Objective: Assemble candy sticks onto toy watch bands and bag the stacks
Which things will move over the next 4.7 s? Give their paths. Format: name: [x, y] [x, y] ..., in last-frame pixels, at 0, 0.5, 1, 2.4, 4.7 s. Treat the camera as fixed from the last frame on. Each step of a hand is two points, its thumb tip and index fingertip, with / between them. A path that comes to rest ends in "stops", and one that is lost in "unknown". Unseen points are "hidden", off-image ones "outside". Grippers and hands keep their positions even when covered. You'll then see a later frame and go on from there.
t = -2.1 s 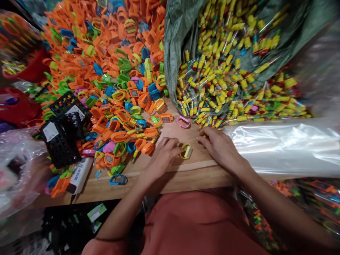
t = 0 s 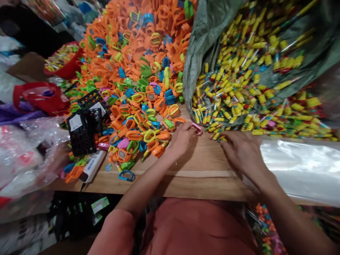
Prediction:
pink toy watch band: [197, 128] [196, 134] [197, 135] [148, 133] [142, 125]
yellow-capped candy stick: [222, 138] [204, 141] [207, 144] hidden hidden
yellow-capped candy stick: hidden hidden hidden [215, 137] [209, 132]
left hand: [193, 133]/[199, 132] [196, 141]/[202, 138] [191, 142]/[203, 141] [154, 132]/[157, 128] [180, 126]/[180, 121]
right hand: [222, 141]/[219, 136] [201, 143]/[197, 138] [203, 147]/[199, 139] [211, 141]/[205, 136] [203, 130]/[195, 129]

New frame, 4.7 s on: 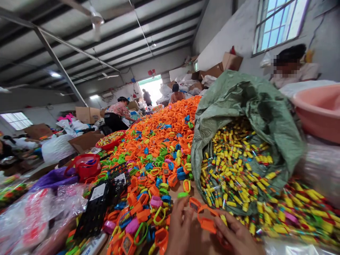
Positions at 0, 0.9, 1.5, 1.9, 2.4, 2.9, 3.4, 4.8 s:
orange toy watch band: [207, 224] [211, 233] [202, 228] [201, 224] [203, 226] [204, 228] [201, 233] [196, 231]
yellow-capped candy stick: [224, 220] [220, 223] [218, 233] [216, 236] [220, 234] [225, 240] [216, 249] [210, 243]
left hand: [193, 208]/[193, 201] [208, 233]/[209, 228] [206, 231]/[207, 232] [203, 229]/[208, 229] [203, 227]/[208, 231] [207, 237]/[210, 238] [203, 238]/[205, 248] [199, 241]/[206, 242]
right hand: [215, 216]/[209, 214] [212, 222]/[207, 219] [207, 233]/[201, 226] [206, 235]/[209, 240] [214, 235]/[218, 239] [211, 241]/[208, 237] [206, 247]/[211, 249] [207, 247]/[202, 236]

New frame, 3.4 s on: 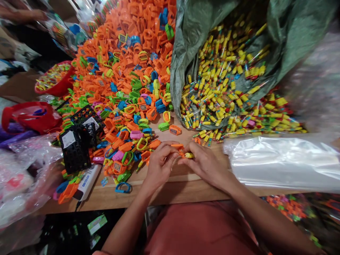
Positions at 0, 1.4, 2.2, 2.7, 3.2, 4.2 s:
orange toy watch band: [178, 149] [174, 147] [152, 160] stops
orange toy watch band: hidden [196, 141] [196, 141] [169, 138] [175, 139] [170, 145]
yellow-capped candy stick: [189, 155] [184, 152] [162, 151] stops
left hand: [179, 152]/[181, 157] [176, 154]/[181, 154] [192, 156]/[198, 152] [176, 144]/[179, 144] [181, 144]/[176, 142] [175, 146]/[170, 147]
right hand: [181, 157]/[185, 157] [182, 156]/[178, 150] [204, 144]/[196, 142] [197, 147]/[194, 147] [185, 152]/[184, 150] [200, 157]/[196, 155]

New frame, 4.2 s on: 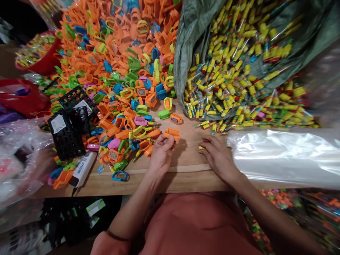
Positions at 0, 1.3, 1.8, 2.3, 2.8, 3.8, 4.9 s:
orange toy watch band: [172, 135] [131, 132] [142, 174] stops
green toy watch band: [164, 114] [164, 114] [165, 115] [182, 124] [183, 128] [128, 128] [128, 128]
yellow toy watch band: [168, 103] [168, 103] [168, 103] [168, 103] [168, 103] [167, 104] [182, 122]
yellow-capped candy stick: [202, 147] [133, 146] [138, 151] [142, 157] [147, 162] stops
yellow-capped candy stick: hidden hidden [209, 134] [190, 134] [192, 136] hidden hidden
yellow-capped candy stick: hidden hidden hidden hidden hidden [203, 129] [192, 129]
left hand: [177, 137]/[170, 137] [136, 130]/[124, 125] [165, 116]/[166, 118] [186, 131]/[180, 129] [186, 134]/[180, 133] [161, 105]/[166, 103] [179, 131]/[190, 128]
right hand: [202, 149]/[198, 146] [205, 135]/[200, 133] [210, 136]/[207, 131] [191, 136]/[184, 135] [191, 140]/[187, 134] [205, 130]/[202, 130] [192, 131]/[184, 129]

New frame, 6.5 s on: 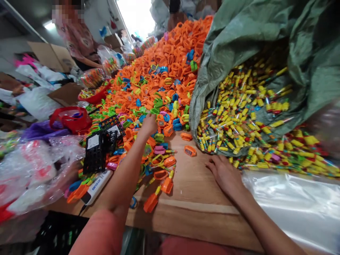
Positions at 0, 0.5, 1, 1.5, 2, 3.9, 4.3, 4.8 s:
yellow toy watch band: hidden [170, 120] [178, 133] [191, 155] [191, 160] [177, 150] stops
orange toy watch band: [190, 151] [190, 151] [190, 151] [190, 151] [190, 151] [200, 159] [196, 159] [197, 161]
yellow-capped candy stick: hidden [215, 160] [207, 159] [202, 162] [201, 169] hidden hidden hidden
left hand: [155, 124]/[156, 119] [171, 133]/[172, 124] unknown
right hand: [209, 162]/[209, 162] [214, 163]/[213, 155] [206, 161]/[200, 156] [203, 165]/[195, 160] [198, 172]/[197, 170] unknown

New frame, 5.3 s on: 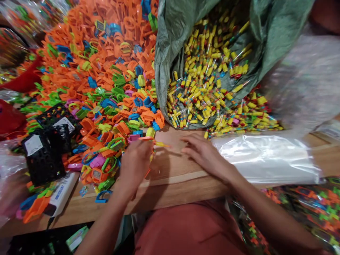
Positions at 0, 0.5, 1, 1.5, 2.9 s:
orange toy watch band: [147, 140] [144, 172] [144, 172] hidden hidden
orange toy watch band: [160, 119] [160, 119] [166, 129] [169, 133] hidden
yellow-capped candy stick: [161, 145] [150, 160] hidden hidden hidden
yellow-capped candy stick: hidden [200, 139] [184, 136] [181, 139] hidden
left hand: [147, 147]/[153, 143] [155, 125]/[161, 124] [167, 133]/[164, 133] [174, 140]/[177, 137] [162, 145]/[165, 141]
right hand: [185, 147]/[181, 142] [203, 138]/[198, 141] [186, 139]/[181, 135] [180, 140]/[175, 136] [166, 138]/[168, 141]

